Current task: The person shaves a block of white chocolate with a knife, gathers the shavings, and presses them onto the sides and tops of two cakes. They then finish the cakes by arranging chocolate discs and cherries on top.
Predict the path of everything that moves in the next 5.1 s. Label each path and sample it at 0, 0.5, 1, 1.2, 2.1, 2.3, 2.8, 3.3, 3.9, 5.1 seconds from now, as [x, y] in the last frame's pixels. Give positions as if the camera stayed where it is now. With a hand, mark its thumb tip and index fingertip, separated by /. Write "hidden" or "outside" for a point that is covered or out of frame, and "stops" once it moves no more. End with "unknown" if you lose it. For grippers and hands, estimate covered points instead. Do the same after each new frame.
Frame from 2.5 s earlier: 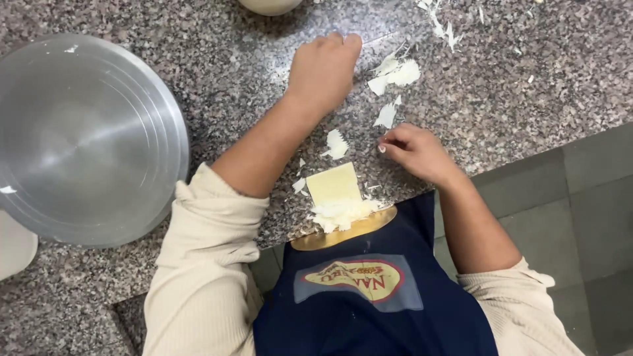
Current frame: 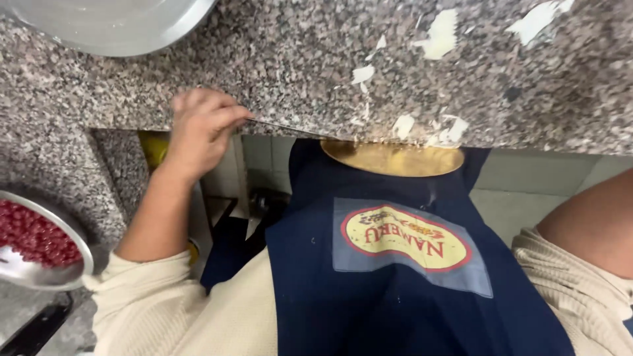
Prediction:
long metal palette knife: [282, 128] [476, 21] [337, 102] outside [617, 57] outside outside outside outside outside
loose pile of white chocolate flakes: [440, 35] [500, 9] outside outside outside stops
left hand: [240, 123]/[249, 116] [399, 30]/[419, 20] [278, 86]/[304, 80] outside [522, 83]/[520, 71] [541, 87]/[535, 75] [566, 81]/[555, 70] [565, 82]/[553, 73] [602, 104]/[592, 88] [411, 73]/[404, 57]

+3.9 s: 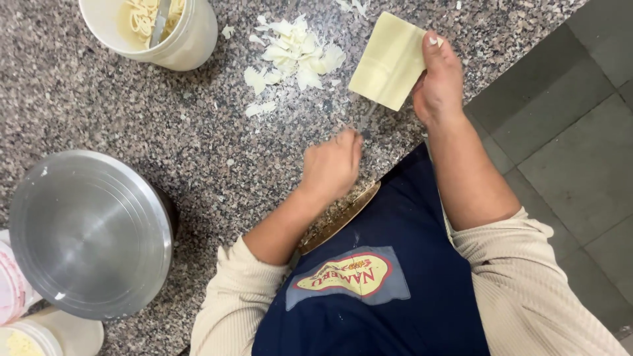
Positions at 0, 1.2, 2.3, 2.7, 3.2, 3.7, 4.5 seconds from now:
long metal palette knife: [382, 95] [265, 150] [228, 202] [267, 177] [274, 184] [295, 201] [303, 197]
thick white chocolate block: [390, 61] [330, 67] [399, 1] outside hidden hidden hidden
thin white chocolate strip: hidden [322, 192] [278, 208] stops
left hand: [364, 138]/[356, 133] [280, 198]/[275, 193] [261, 230]/[261, 227] [272, 222]/[273, 211] [263, 215]/[261, 212] [278, 223]/[274, 222] [291, 214]/[276, 228]
right hand: [433, 37]/[419, 35] [327, 170]/[322, 158] [394, 29]/outside [434, 24]/outside [322, 181]/[309, 154] [316, 186]/[301, 165] [335, 187]/[353, 179]

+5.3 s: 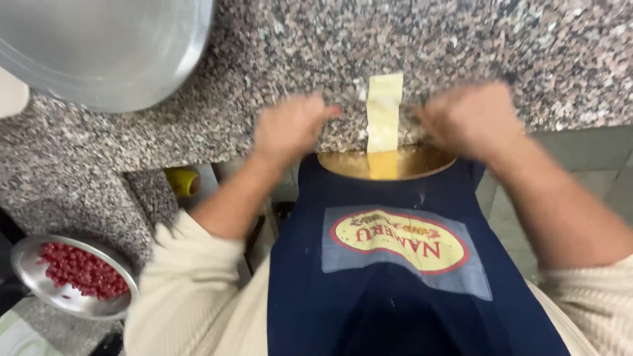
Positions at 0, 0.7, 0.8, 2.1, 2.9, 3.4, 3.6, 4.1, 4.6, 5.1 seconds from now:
long metal palette knife: [368, 103] [363, 118] [371, 119] [366, 127] [369, 119] [370, 112] [370, 112] [359, 123] [360, 128] [360, 133]
left hand: [336, 116]/[313, 112] [331, 124]/[312, 126] [333, 128]/[323, 128] [337, 130]/[315, 133] [339, 124]/[318, 127] [337, 115]/[312, 116] [336, 117]/[312, 122] [325, 129]/[302, 134] [328, 133]/[309, 136] [330, 137]/[307, 144]
right hand: [413, 114]/[443, 124] [412, 117]/[442, 126] [411, 126]/[442, 137] [412, 124]/[443, 130] [416, 121]/[447, 127] [416, 112]/[446, 120] [409, 120]/[439, 128] [395, 127]/[422, 134] [399, 125]/[428, 134] [410, 136]/[429, 139]

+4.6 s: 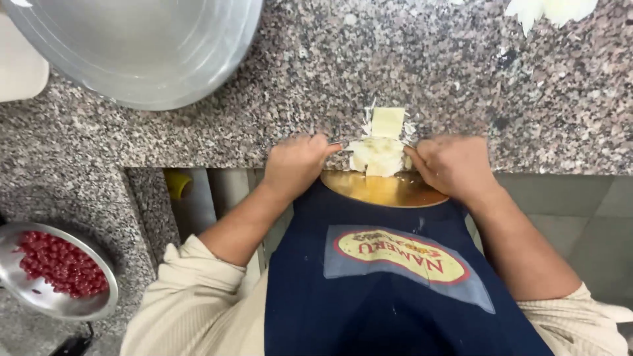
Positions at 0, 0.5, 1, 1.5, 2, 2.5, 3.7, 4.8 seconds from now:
long metal palette knife: [368, 146] [367, 151] [368, 146] [416, 94] outside outside outside outside
left hand: [338, 148]/[318, 149] [338, 152]/[315, 157] [340, 148]/[316, 153] [377, 104]/[346, 101] outside outside [387, 7]/[387, 17] [319, 39]/[313, 40]
right hand: [405, 147]/[432, 158] [414, 158]/[431, 163] [416, 155]/[430, 157] [484, 102]/[509, 101] [556, 75]/[561, 67] [540, 92]/[546, 82] [554, 85]/[549, 61] [390, 95]/[387, 79]

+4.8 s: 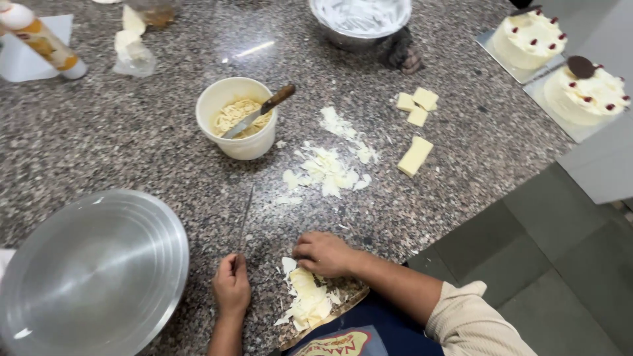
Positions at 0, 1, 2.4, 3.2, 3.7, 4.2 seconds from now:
long metal palette knife: [244, 227] [251, 214] [252, 208] [255, 219] [261, 207] [257, 203]
thick white chocolate block: [415, 156] [415, 156] [415, 156] [415, 156] [415, 156] [414, 131]
thin white chocolate strip: [304, 285] [304, 285] [359, 138] [446, 174] [437, 185] [437, 185]
left hand: [242, 256]/[240, 258] [243, 248]/[237, 243] [244, 245]/[241, 245] [252, 239]/[248, 241] [251, 242]/[248, 244] [254, 238]/[253, 239]
right hand: [300, 265]/[295, 256] [309, 240]/[314, 235] [391, 123]/[390, 120] [472, 169]/[474, 169] [446, 155]/[442, 144] [419, 126]/[417, 121]

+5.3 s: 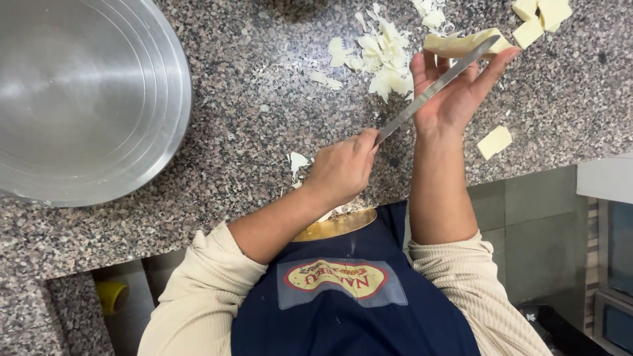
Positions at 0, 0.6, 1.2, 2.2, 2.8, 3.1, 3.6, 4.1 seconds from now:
long metal palette knife: [423, 99] [412, 79] [253, 111] hidden hidden hidden [242, 115] [235, 104]
thick white chocolate block: [467, 44] [506, 30] hidden hidden hidden hidden hidden [489, 107]
clump of white chocolate shavings: [317, 203] [317, 203] [317, 203] [317, 210] [318, 216] [317, 217] [394, 110] hidden
left hand: [374, 149]/[374, 134] [364, 129]/[364, 113] [256, 138]/[256, 128] [247, 140]/[257, 152] [245, 140]/[256, 152] [246, 141]/[257, 154] [247, 130]/[252, 121] [243, 138]/[247, 129]
right hand: [512, 64]/[455, 45] [539, 52]/[489, 24] [486, 94]/[500, 91] [337, 204]/[328, 198] [334, 209]/[330, 204] [331, 211]/[329, 206] [407, 117]/[411, 109] unknown

